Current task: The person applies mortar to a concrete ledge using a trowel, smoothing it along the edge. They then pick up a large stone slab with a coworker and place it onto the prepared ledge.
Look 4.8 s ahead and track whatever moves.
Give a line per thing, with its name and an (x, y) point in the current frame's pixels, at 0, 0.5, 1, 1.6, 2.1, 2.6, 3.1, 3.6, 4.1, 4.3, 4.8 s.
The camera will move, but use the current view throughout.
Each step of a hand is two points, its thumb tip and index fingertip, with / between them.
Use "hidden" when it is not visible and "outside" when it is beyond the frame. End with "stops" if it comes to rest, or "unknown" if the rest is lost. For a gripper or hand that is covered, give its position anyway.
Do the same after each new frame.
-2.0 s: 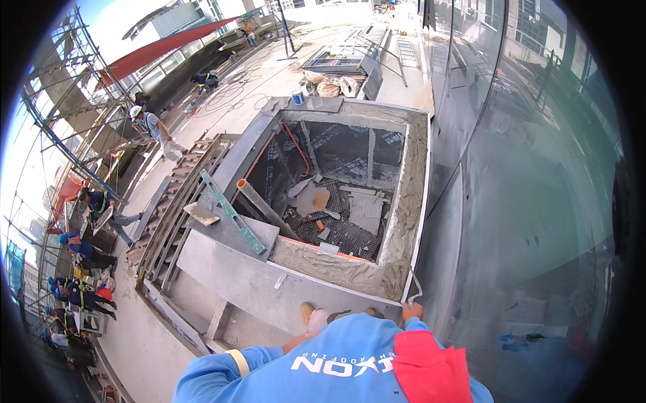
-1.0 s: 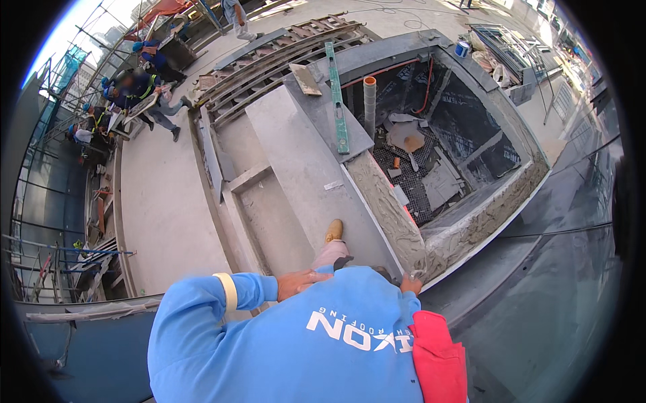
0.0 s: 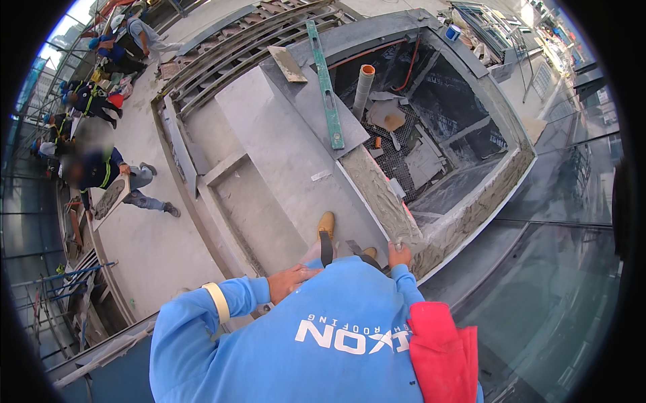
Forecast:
mortar-covered trowel with grey handle: (398, 240) (406, 252) (413, 264) (380, 248) (364, 227) (345, 222) (340, 216) (330, 205) (321, 210) (320, 204) (318, 196)
trowel with orange and black handle: hidden hidden hidden hidden (313, 202) (313, 202) (308, 203) (307, 198) (305, 195) stops
left hand: (307, 304)/(324, 279) (296, 213)/(285, 196) (325, 218)/(315, 204) (350, 294)/(348, 285) (343, 273)/(339, 267) (321, 277)/(315, 270) (310, 232)/(303, 229) (312, 215)/(311, 217) (309, 213)/(308, 215) (306, 214)/(305, 216) (297, 216)/(295, 214)
right hand: (390, 242)/(398, 245) (397, 259)/(403, 260) (404, 270)/(409, 271) (371, 263)/(378, 261) (364, 247)/(368, 243) (340, 241)/(346, 238) (337, 232)/(342, 229) (330, 216)/(333, 221) (321, 217)/(326, 222) (324, 214)/(330, 217) (321, 204)/(324, 208)

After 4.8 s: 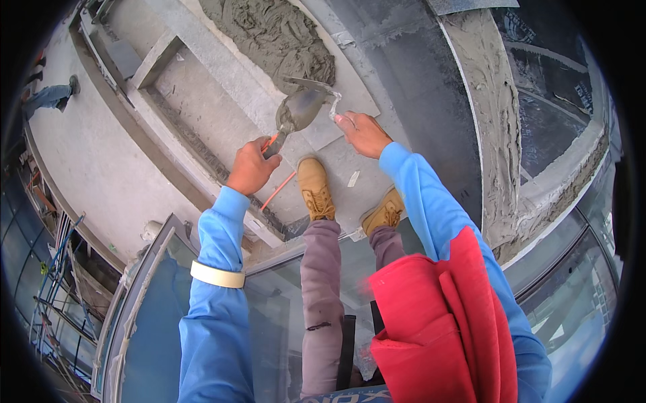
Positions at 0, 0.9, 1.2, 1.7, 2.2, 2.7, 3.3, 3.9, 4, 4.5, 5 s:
mortar-covered trowel with grey handle: (328, 95) (352, 107) (346, 109) (329, 83) (341, 97) (368, 134) (374, 130) (361, 113) (345, 113) (325, 97) (359, 102)
trowel with orange and black handle: (289, 123) (282, 123) (296, 110) (300, 122) (277, 107) (248, 106) (95, 118) (154, 12) (160, 4) (184, 0) (184, 0)
left hand: (278, 156)/(271, 144) (267, 147)/(281, 144) (277, 142)/(296, 138) (268, 152)/(292, 148) (257, 150)/(280, 140) (245, 142)/(251, 146) (118, 163)/(112, 159) (161, 30)/(157, 32) (168, 20)/(163, 22) (170, 49)/(163, 51) (193, 250)/(182, 222)
right hand: (337, 118)/(342, 121) (348, 131)/(347, 146) (348, 140)/(346, 151) (330, 103)/(332, 117) (340, 125)/(341, 140) (371, 169)/(373, 182) (374, 195)/(383, 190) (352, 162)/(360, 172) (336, 159)/(344, 171) (304, 140)/(317, 143) (356, 135)/(370, 131)

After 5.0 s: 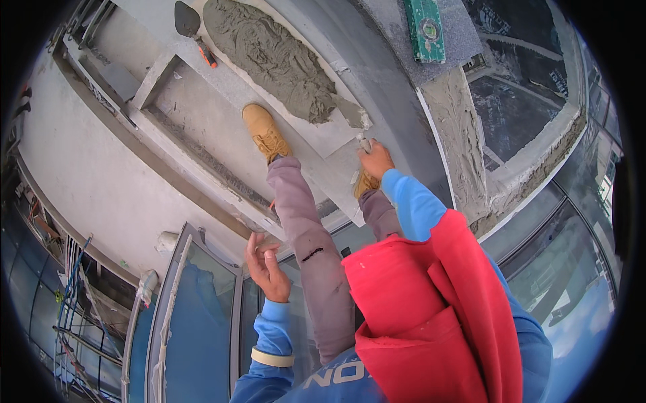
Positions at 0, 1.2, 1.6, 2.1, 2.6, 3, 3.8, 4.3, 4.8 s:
mortar-covered trowel with grey handle: (358, 125) (315, 104) (334, 143) (492, 258) (503, 223) (495, 247) (342, 124) (292, 103) (304, 108)
left hand: (271, 247)/(255, 230) (337, 261)/(323, 246) (301, 247)/(291, 235) (257, 270)/(246, 261) (335, 275)/(324, 264) (333, 277)/(319, 266) (327, 263)/(317, 246) (326, 262)/(320, 245) (336, 261)/(331, 248)
right hand: (359, 152)/(368, 145) (319, 126)/(320, 122) (347, 187)/(346, 179) (474, 284)/(471, 282) (492, 225)/(490, 227) (484, 244)/(482, 244) (334, 145)/(341, 144) (289, 124)/(295, 121) (310, 135)/(311, 124)

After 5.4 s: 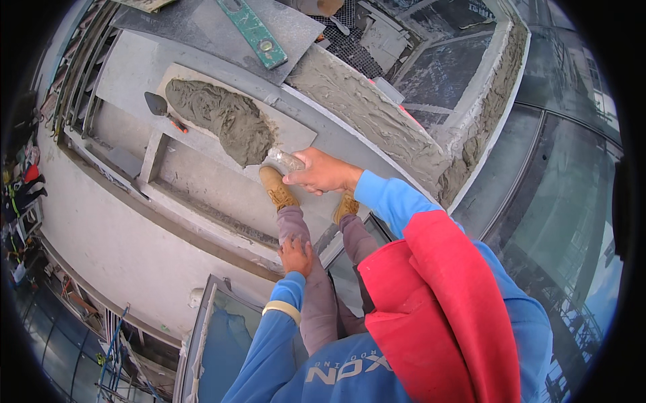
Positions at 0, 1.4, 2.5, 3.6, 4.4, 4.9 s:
mortar-covered trowel with grey handle: (265, 151) (460, 182) (458, 200) (434, 192) (322, 145) (309, 151)
left hand: (308, 243)/(300, 236) (319, 260)/(313, 253) (312, 250)/(308, 242) (308, 253)/(301, 245) (309, 261)/(302, 251) (307, 265)/(300, 254)
right hand: (287, 181)/(289, 176) (444, 187)/(444, 191) (452, 206)/(442, 209) (428, 201)/(417, 209) (319, 164)/(321, 171) (304, 159)/(294, 165)

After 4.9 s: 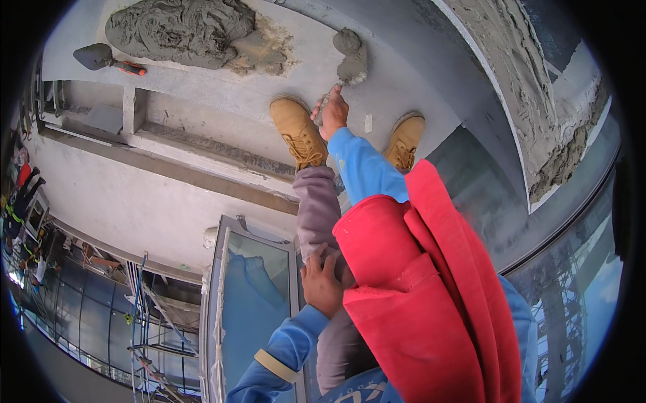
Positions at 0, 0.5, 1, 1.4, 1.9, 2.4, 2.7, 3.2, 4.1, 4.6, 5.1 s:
mortar-covered trowel with grey handle: (348, 74) (235, 65) (313, 62) (387, 66) (315, 71) (345, 34) (313, 33) (312, 18) (262, 32) (384, 84) (381, 101)
right hand: (339, 87)/(323, 96) (250, 101)/(264, 93) (324, 94)/(334, 91) (391, 95)/(401, 97) (342, 88)/(349, 74) (346, 58)/(359, 62) (329, 62)/(338, 60) (309, 41)/(324, 42) (276, 68)/(292, 64) (375, 109)/(382, 114) (381, 131)/(390, 132)

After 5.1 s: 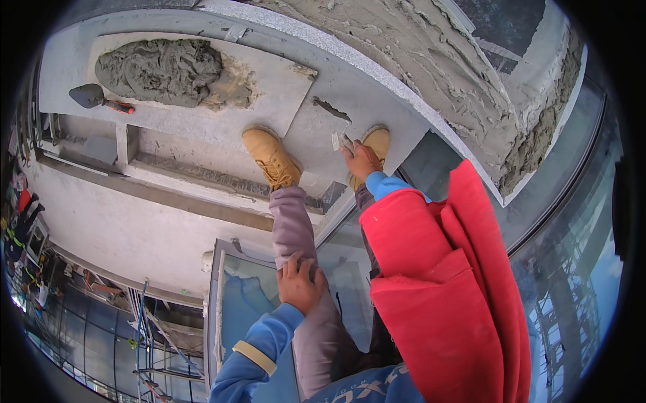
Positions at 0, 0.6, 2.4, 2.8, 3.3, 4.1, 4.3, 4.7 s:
mortar-covered trowel with grey handle: (341, 120) (283, 109) (211, 67) (267, 74) (195, 79) (180, 245) (324, 307) (607, 230)
left hand: (318, 273)/(312, 262) (322, 271)/(316, 259) (305, 272)/(298, 262) (301, 272)/(295, 261) (294, 272)/(287, 263) (293, 254)/(283, 242) (299, 250)/(287, 236) (445, 81)/(425, 49)
right hand: (343, 148)/(354, 147) (297, 146)/(307, 138) (217, 91)/(228, 81) (271, 107)/(279, 103) (202, 102)/(208, 97) (264, 300)/(260, 279) (385, 348)/(379, 325) (586, 264)/(586, 252)

